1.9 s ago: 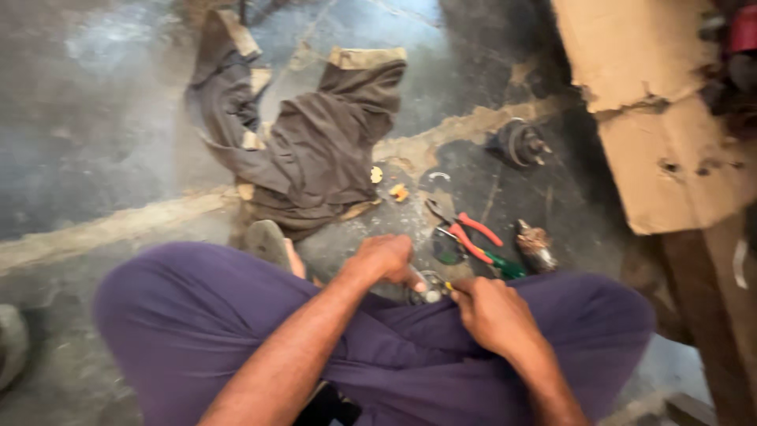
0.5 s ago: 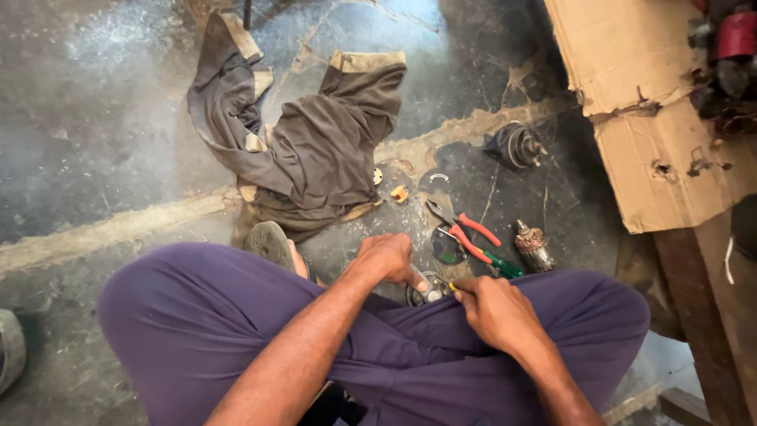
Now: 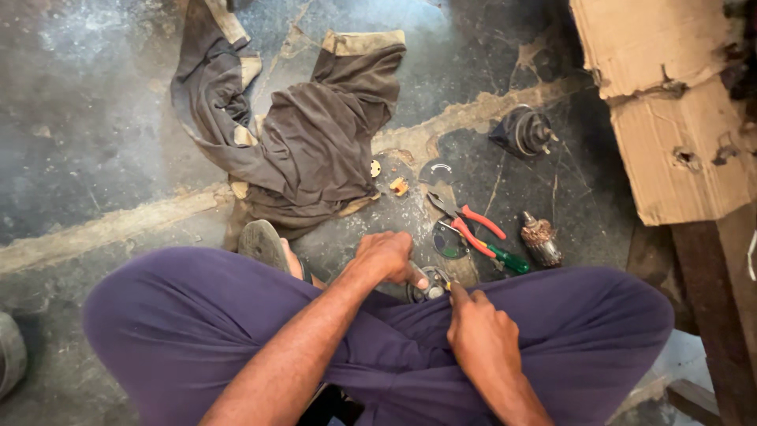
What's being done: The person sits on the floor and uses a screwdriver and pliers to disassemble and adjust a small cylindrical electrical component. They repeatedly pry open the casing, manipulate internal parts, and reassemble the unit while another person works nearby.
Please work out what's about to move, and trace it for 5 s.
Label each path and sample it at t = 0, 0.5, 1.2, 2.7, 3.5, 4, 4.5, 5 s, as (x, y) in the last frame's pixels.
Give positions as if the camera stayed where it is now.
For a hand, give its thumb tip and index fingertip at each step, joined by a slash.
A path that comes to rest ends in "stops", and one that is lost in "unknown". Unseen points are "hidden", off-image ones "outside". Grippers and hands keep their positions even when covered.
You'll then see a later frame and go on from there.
yellow and green screwdriver: (450, 288) (455, 292) (451, 287) (439, 263) (461, 285) (462, 289) (460, 279) (459, 282)
right hand: (456, 304)/(455, 288) (463, 297)/(458, 290) (457, 302)/(457, 288) (439, 295)/(441, 260) (466, 286)/(459, 278) (469, 304)/(463, 284) (470, 288)/(463, 278) (469, 291)/(464, 283)

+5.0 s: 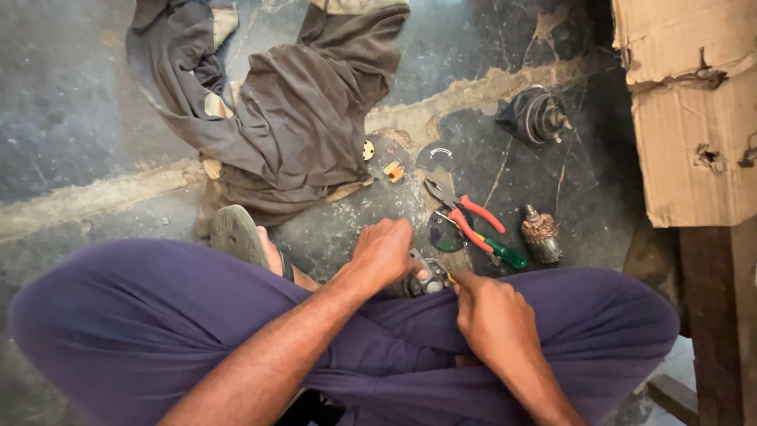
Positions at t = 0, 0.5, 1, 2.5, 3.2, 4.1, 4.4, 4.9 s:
yellow and green screwdriver: (452, 279) (452, 256) (451, 279) (449, 279) (456, 269) (453, 285) stops
right hand: (462, 290)/(457, 280) (457, 276)/(459, 252) (460, 289)/(456, 279) (456, 287)/(451, 280) (456, 292)/(455, 270) (461, 301)/(457, 284) (465, 299)/(460, 282) (466, 292)/(461, 278)

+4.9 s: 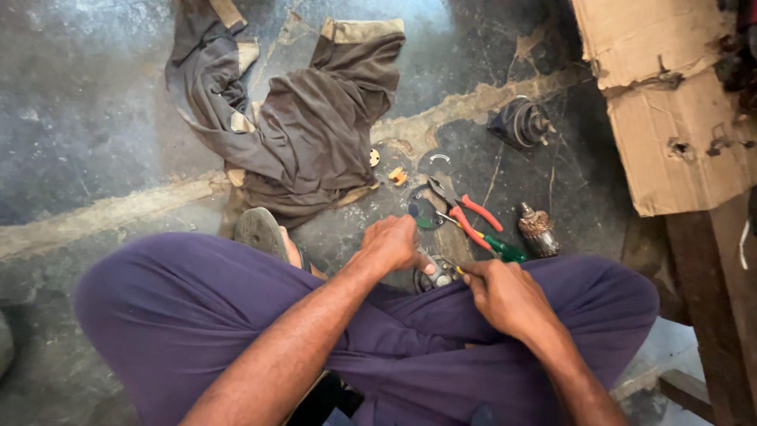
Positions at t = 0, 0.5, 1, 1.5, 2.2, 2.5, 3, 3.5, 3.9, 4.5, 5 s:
yellow and green screwdriver: (459, 271) (458, 271) (460, 272) (455, 270) (455, 268) (456, 267) (455, 267) (451, 272) (495, 244) (519, 268) (462, 275)
round metal electrical component with bracket: (435, 275) (435, 272) (434, 270) (432, 275) (436, 274) (434, 275) (433, 274) (430, 275) (436, 278) (422, 242) (422, 242)
left hand: (430, 271)/(408, 238) (429, 268)/(405, 235) (430, 267)/(407, 233) (430, 271)/(405, 239) (432, 272)/(407, 236) (432, 272)/(407, 238) (432, 271)/(408, 237) (427, 266)/(403, 235) (429, 273)/(403, 248) (404, 238)/(376, 233) (397, 300)/(370, 278)
right hand: (470, 278)/(464, 267) (467, 283)/(462, 269) (468, 280)/(466, 273) (462, 274)/(459, 268) (461, 273)/(458, 265) (463, 273)/(460, 266) (461, 271)/(458, 265) (456, 287)/(451, 264) (496, 261)/(502, 239) (505, 287)/(530, 259) (461, 296)/(469, 287)

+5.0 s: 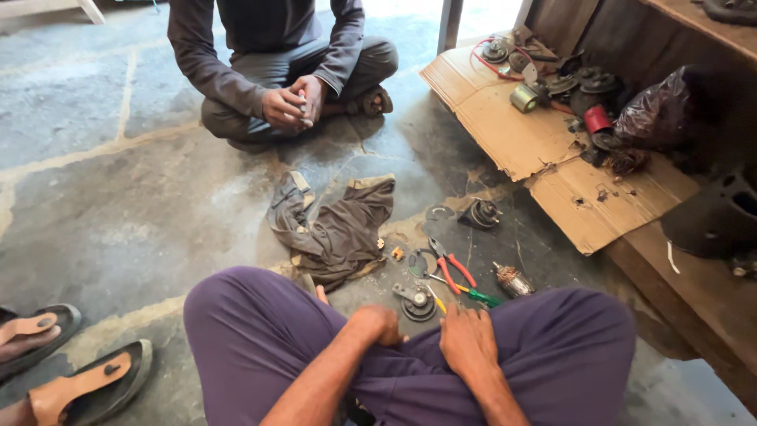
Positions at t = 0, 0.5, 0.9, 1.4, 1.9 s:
yellow and green screwdriver: (441, 305) (442, 303) (447, 283) (468, 247) (457, 236)
left hand: (406, 343)/(388, 333) (403, 348)/(382, 343) (404, 333)/(390, 324) (409, 284)/(410, 249) (408, 299)/(417, 269)
right hand: (442, 321)/(451, 316) (445, 315)/(455, 310) (447, 295)/(457, 288) (457, 248)/(456, 249) (449, 244)/(449, 243)

